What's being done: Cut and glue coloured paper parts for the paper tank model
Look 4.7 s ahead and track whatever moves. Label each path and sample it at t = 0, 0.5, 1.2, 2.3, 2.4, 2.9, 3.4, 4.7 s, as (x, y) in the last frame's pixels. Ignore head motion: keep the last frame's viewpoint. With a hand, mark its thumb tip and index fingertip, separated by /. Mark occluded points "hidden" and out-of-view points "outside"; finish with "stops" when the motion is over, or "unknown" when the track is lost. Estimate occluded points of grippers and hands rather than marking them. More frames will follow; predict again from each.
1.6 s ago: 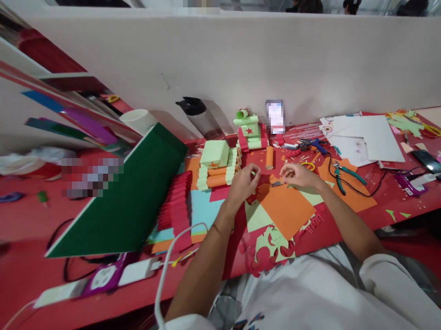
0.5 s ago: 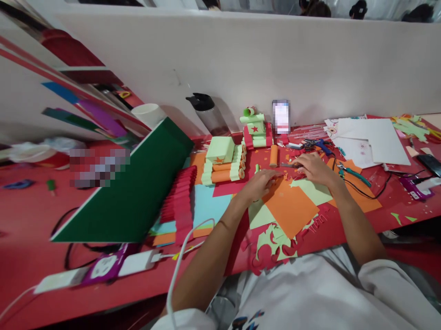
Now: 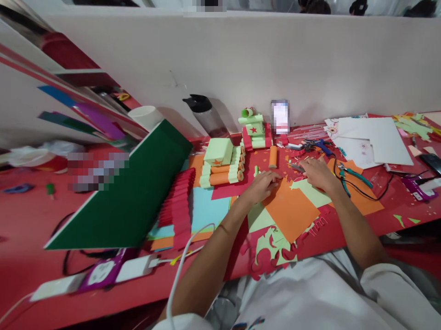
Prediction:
scissors with red and yellow handles: (300, 169) (322, 174) stops
light green pen: (256, 171) (256, 171) hidden (260, 162) (265, 159) (294, 173) stops
small orange paper strip: hidden (284, 181) (278, 171) (284, 184) stops
left hand: (276, 183)/(281, 181) (277, 184)/(278, 183) (272, 170)/(270, 173) (257, 172)/(256, 167) (260, 170)/(261, 163) (284, 182)/(286, 181) (281, 182)/(282, 182) (274, 191)/(278, 191)
right hand: (306, 172)/(299, 167) (288, 187)/(285, 177) (286, 178)/(283, 166) (291, 175)/(291, 175) (289, 173)/(289, 172) (279, 172)/(277, 174) (279, 173)/(273, 173) (283, 181)/(287, 182)

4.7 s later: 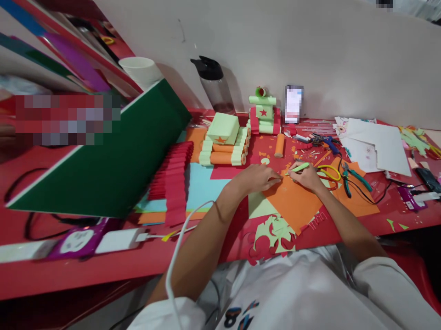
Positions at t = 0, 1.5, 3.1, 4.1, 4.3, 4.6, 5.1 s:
light green pen: (298, 169) (300, 166) (300, 167) (305, 165) (315, 158) (306, 159) (299, 165)
left hand: (277, 181)/(279, 182) (276, 180)/(278, 180) (277, 180)/(278, 182) (276, 180)/(278, 182) (273, 178)/(281, 174) (276, 167)/(282, 159) (282, 171)/(279, 177)
right hand: (287, 172)/(290, 174) (290, 170)/(291, 171) (290, 171)/(292, 172) (292, 166)/(294, 168) (302, 158)/(306, 158) (302, 158)/(300, 160) (296, 165)/(295, 166)

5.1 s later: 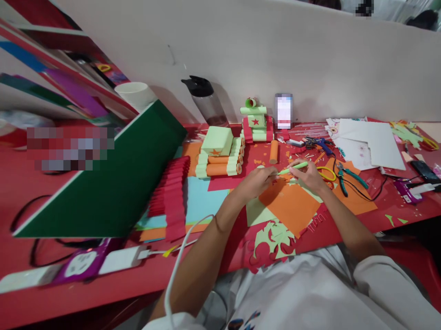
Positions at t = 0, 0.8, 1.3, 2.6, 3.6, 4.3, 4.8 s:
scissors with red and yellow handles: (324, 172) (324, 172) (324, 172) (324, 172) (311, 173) (315, 162) (285, 165)
light green pen: (293, 169) (274, 159) (256, 168) hidden hidden hidden hidden
small orange paper strip: (283, 178) (283, 178) (283, 178) (282, 166) (276, 156) (271, 151) (252, 143)
left hand: (277, 176)/(275, 182) (264, 164)/(266, 165) (251, 172)/(251, 170) (282, 173)/(274, 172) (279, 170)/(274, 168) (273, 160)/(270, 151) (261, 152)/(252, 138)
right hand: (289, 169)/(289, 170) (288, 170)/(287, 167) (286, 178)/(284, 176) (286, 168)/(288, 159) (314, 178)/(310, 168) (313, 163)/(306, 154) (285, 182)/(280, 163)

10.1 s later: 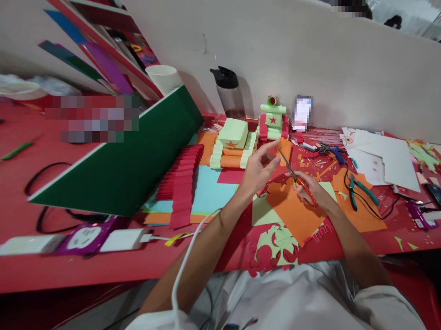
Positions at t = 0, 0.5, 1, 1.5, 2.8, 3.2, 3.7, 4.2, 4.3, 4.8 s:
left hand: (285, 157)/(282, 142) (286, 158)/(283, 142) (286, 159)/(281, 142) (282, 154)/(275, 144) (287, 158)/(273, 161) (287, 158)/(274, 161) (287, 160)/(277, 160) stops

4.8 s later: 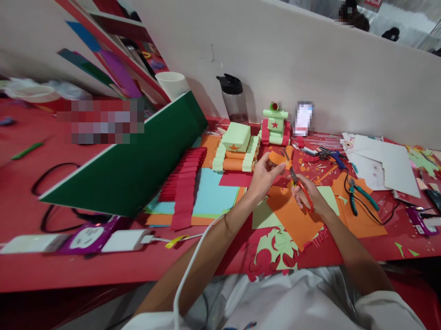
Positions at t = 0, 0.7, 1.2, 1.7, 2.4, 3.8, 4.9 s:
scissors with red and yellow handles: (295, 180) (314, 170) (313, 174) (315, 172) (298, 181) stops
small orange paper strip: (279, 159) (286, 161) (300, 173) (294, 161) (287, 159) (289, 158) (283, 165)
left hand: (289, 163)/(279, 162) (293, 168)/(282, 173) (301, 182)/(294, 176) (294, 171)/(286, 176) (288, 163)/(280, 170) stops
right hand: (291, 186)/(286, 180) (306, 174)/(304, 168) (300, 177)/(306, 170) (306, 172)/(306, 169) (290, 187)/(291, 184) stops

